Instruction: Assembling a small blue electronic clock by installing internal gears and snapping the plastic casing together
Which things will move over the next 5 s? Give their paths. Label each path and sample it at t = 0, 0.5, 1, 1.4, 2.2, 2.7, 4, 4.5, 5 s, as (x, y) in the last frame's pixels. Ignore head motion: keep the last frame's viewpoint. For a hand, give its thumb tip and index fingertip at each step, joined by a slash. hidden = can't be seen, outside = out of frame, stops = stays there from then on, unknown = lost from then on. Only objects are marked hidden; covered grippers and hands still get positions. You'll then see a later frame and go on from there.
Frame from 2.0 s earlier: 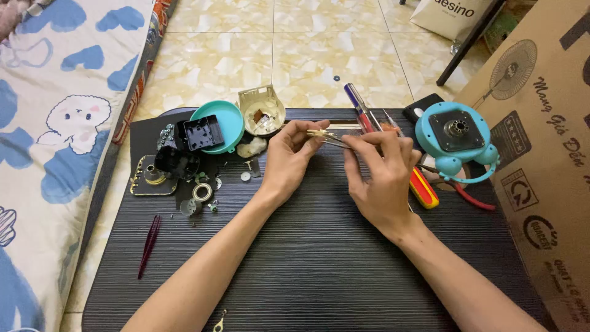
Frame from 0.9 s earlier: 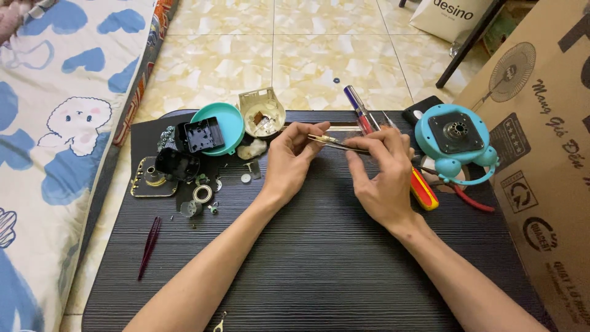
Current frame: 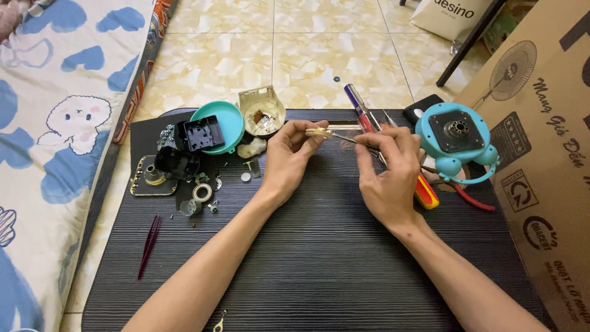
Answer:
cream plastic coil spool: (318, 133) (319, 135) (320, 135) (324, 136) (320, 133) (319, 133) (294, 122) stops
silver metal tweezers: (358, 144) (356, 145) (353, 144) (354, 144) (359, 142) (359, 143) (366, 149) (338, 174) (330, 178)
left hand: (324, 136)/(320, 127) (325, 139)/(324, 128) (327, 140)/(325, 130) (329, 142)/(329, 131) (327, 140)/(324, 128) (326, 139)/(324, 127) (290, 116)/(294, 124) stops
right hand: (358, 143)/(356, 140) (352, 144)/(349, 140) (351, 142)/(348, 140) (353, 141)/(349, 139) (357, 140)/(356, 140) (359, 140)/(357, 140) (365, 151)/(365, 148) (337, 179)/(333, 171) (333, 173)/(336, 160)

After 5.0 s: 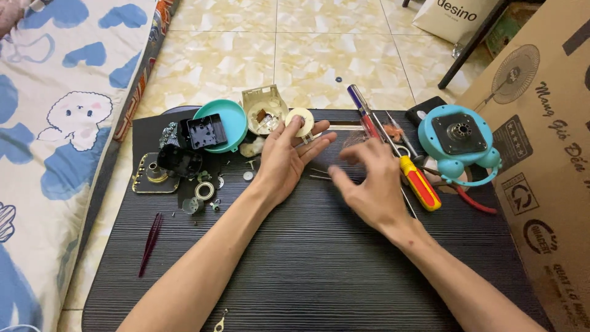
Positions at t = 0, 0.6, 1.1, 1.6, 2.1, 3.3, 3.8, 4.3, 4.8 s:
cream plastic coil spool: (300, 122) (300, 122) (306, 124) (306, 124) (306, 121) (314, 124) (314, 132) stops
left hand: (294, 113)/(298, 123) (294, 114)/(299, 123) (304, 115)/(306, 123) (308, 122)/(306, 124) (305, 116)/(309, 122) (315, 122)/(310, 112) (315, 124)/(311, 114) (318, 129)/(317, 114) (319, 129)/(313, 110)
right hand: (334, 172)/(338, 160) (342, 144)/(338, 147) (324, 146)/(328, 145) (340, 136)/(338, 138) (345, 123)/(339, 138) (338, 132)/(333, 138) (348, 122)/(344, 121) (361, 114)/(356, 120) (336, 133)/(332, 140)

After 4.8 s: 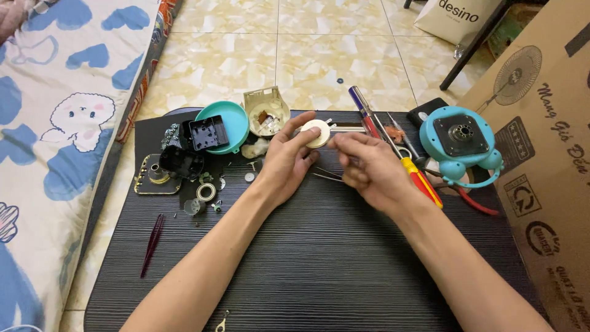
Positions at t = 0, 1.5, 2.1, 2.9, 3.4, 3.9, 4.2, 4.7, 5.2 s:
cream plastic coil spool: (315, 133) (313, 143) (299, 141) (319, 136) (316, 136) (314, 136) (317, 136) (319, 139) (321, 144)
silver metal tweezers: (338, 179) (338, 179) (338, 179) (338, 179) (344, 177) (345, 164) (349, 155) (345, 156) (343, 160)
left hand: (321, 130)/(315, 111) (321, 138)/(327, 121) (302, 132)/(311, 119) (316, 132)/(318, 115) (313, 135)/(313, 118) (311, 137)/(308, 119) (316, 138)/(310, 121) (317, 140)/(315, 130) (320, 144)/(320, 136)
right hand: (338, 135)/(334, 141) (377, 112)/(367, 117) (383, 115)/(377, 117) (338, 158)/(336, 153) (335, 180)/(340, 173) (347, 165)/(345, 162) (346, 155)/(345, 151) (343, 159)/(345, 152) (335, 162)/(340, 157)

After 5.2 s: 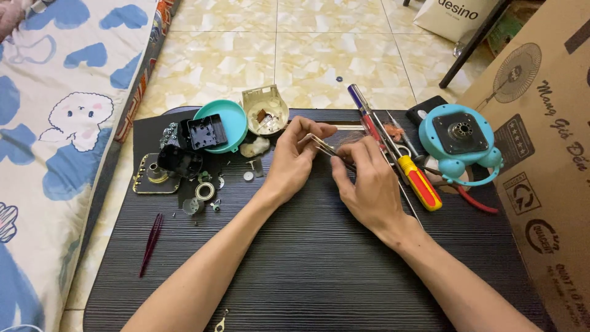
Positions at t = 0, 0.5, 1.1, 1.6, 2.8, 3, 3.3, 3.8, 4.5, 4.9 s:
cream plastic coil spool: (320, 142) (321, 142) (321, 138) (321, 138) (322, 139) (322, 139) (322, 137) (324, 142) (321, 135) (316, 130)
silver metal tweezers: (339, 157) (341, 157) (349, 153) (349, 154) (347, 155) (347, 155) (348, 154) (348, 158) (362, 155) (360, 162)
left hand: (318, 142)/(318, 135) (319, 143)/(319, 136) (317, 139)/(315, 128) (318, 140)/(317, 127) (319, 142)/(320, 130) (319, 142)/(318, 130) (319, 140)/(318, 127) (321, 145)/(324, 136) (319, 139)/(317, 127) (316, 134)/(310, 123)
right hand: (334, 160)/(339, 155) (335, 158)/(338, 156) (343, 150)/(347, 151) (343, 152)/(347, 153) (338, 152)/(346, 156) (340, 151)/(348, 155) (339, 151)/(349, 155) (338, 156)/(347, 157) (347, 145)/(352, 152) (366, 149)/(351, 136)

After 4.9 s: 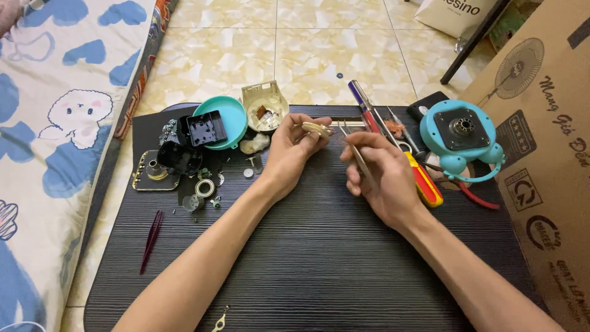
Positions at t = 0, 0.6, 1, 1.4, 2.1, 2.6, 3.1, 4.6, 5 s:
cream plastic coil spool: (316, 129) (320, 130) (316, 125) (316, 126) (321, 127) (326, 130) (329, 135) (315, 132) (312, 132)
silver metal tweezers: (360, 161) (372, 147) (350, 179) (341, 187) (320, 186) stops
left hand: (316, 134)/(310, 122) (321, 133)/(314, 121) (317, 131)/(309, 117) (316, 130)/(308, 116) (320, 132)/(316, 117) (324, 134)/(323, 116) (327, 141)/(330, 122) (319, 133)/(304, 113) (314, 131)/(301, 112)
right hand: (366, 148)/(351, 135) (350, 134)/(344, 130) (352, 175)/(334, 163) (344, 173)/(325, 170) (334, 180)/(327, 179) (332, 183)/(324, 178) (338, 127)/(339, 121) (370, 113)/(366, 122) (332, 147)/(332, 151)

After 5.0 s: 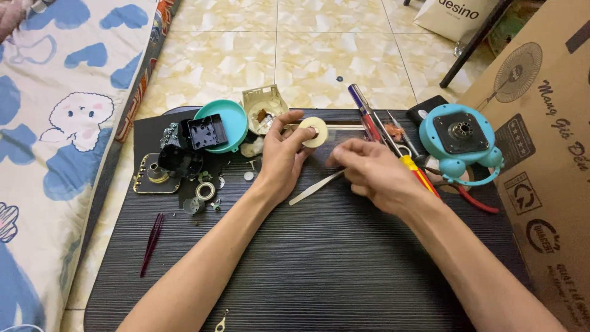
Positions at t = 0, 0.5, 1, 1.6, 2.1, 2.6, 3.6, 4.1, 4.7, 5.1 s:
right hand: (332, 147)/(332, 152) (371, 128)/(364, 126) (371, 117)/(364, 116) (319, 150)/(320, 160) (337, 152)/(332, 156) (327, 143)/(325, 148) (324, 148)/(332, 159) (382, 115)/(372, 114) (331, 150)/(326, 156) (370, 126)/(360, 128)

